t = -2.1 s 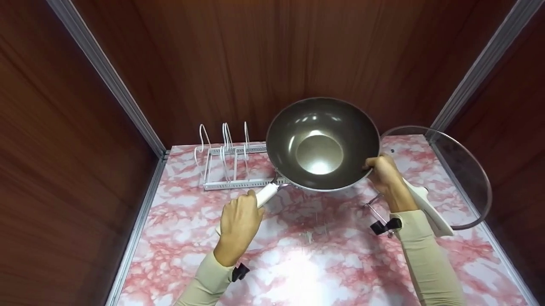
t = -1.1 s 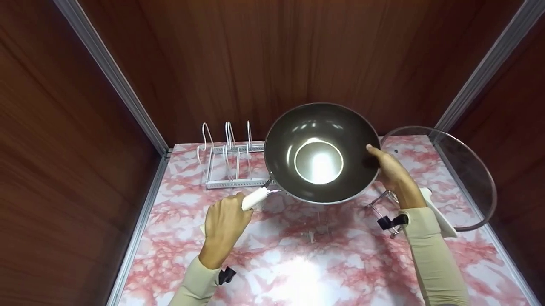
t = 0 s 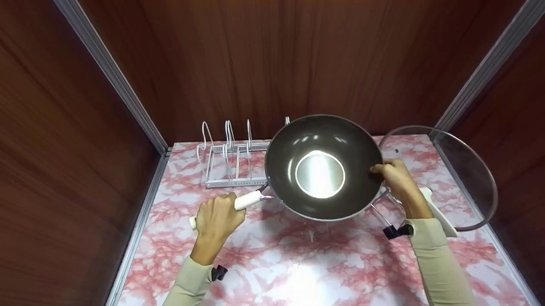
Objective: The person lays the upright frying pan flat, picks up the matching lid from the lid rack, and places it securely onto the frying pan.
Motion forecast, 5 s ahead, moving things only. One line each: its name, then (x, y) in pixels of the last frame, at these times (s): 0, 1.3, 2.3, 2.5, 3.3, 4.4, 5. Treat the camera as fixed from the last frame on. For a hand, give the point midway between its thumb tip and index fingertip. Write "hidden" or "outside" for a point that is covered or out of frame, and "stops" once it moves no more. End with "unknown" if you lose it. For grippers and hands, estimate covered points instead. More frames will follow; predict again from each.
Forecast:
dark frying pan with white handle: (324, 168) (324, 182) (320, 194) (320, 196) (319, 204) (315, 211) (313, 216)
left hand: (237, 204) (234, 208) (232, 214) (232, 215) (232, 221) (230, 226) (230, 228)
right hand: (373, 166) (374, 184) (369, 200) (369, 201) (368, 211) (362, 219) (360, 224)

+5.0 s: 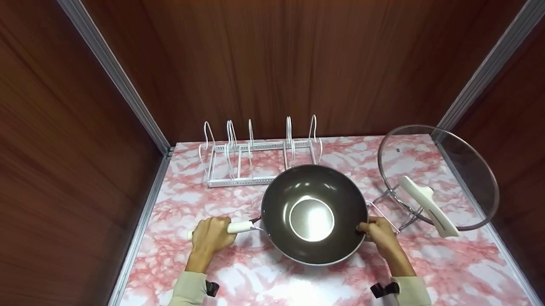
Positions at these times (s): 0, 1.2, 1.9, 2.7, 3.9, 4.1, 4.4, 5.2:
left hand: (232, 227) (232, 229) (231, 229) (233, 230) (251, 213) (258, 207) (267, 201) (295, 190)
right hand: (361, 224) (357, 227) (357, 226) (357, 224) (366, 216) (368, 214) (370, 211) (373, 202)

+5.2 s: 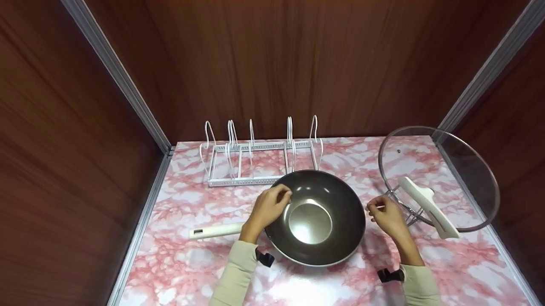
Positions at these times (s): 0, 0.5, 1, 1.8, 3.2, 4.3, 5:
left hand: (295, 190) (312, 190) (330, 194) (349, 196) (367, 189) (381, 187) (384, 188)
right hand: (373, 203) (377, 198) (382, 194) (390, 191) (412, 186) (428, 193) (436, 197)

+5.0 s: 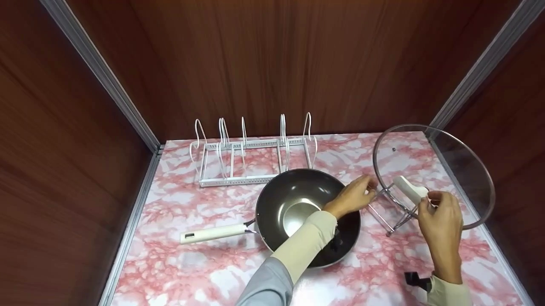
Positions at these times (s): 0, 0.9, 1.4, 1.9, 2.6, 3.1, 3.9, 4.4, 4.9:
left hand: (380, 185) (390, 187) stops
right hand: (432, 194) (429, 198) (423, 198) stops

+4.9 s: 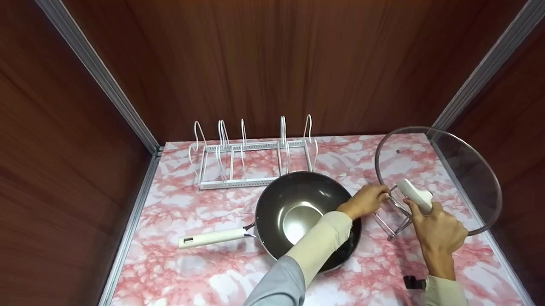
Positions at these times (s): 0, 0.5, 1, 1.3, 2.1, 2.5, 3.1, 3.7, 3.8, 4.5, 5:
glass lid with white handle: (439, 181) (443, 177) (449, 174) (452, 173) (457, 168) (460, 166) (465, 163) (465, 162) (465, 162) (463, 164) (459, 165)
left hand: (393, 194) (394, 193) (393, 193) (392, 193) (393, 193) (393, 193) (393, 193) (390, 189) (390, 188) (385, 185) (386, 185)
right hand: (424, 201) (427, 198) (431, 196) (434, 195) (436, 194) (439, 191) (443, 188) (443, 188) (443, 189) (444, 190) (442, 196)

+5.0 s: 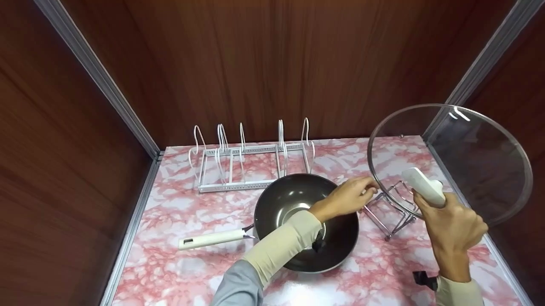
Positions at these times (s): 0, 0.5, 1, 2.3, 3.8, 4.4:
glass lid with white handle: (450, 165) (448, 163) (447, 162) (416, 166) (392, 174) (385, 179)
left hand: (381, 186) (378, 184) (367, 182) (335, 180) (301, 181) (292, 182)
right hand: (435, 195) (434, 192) (433, 191) (415, 193) (400, 196) (395, 200)

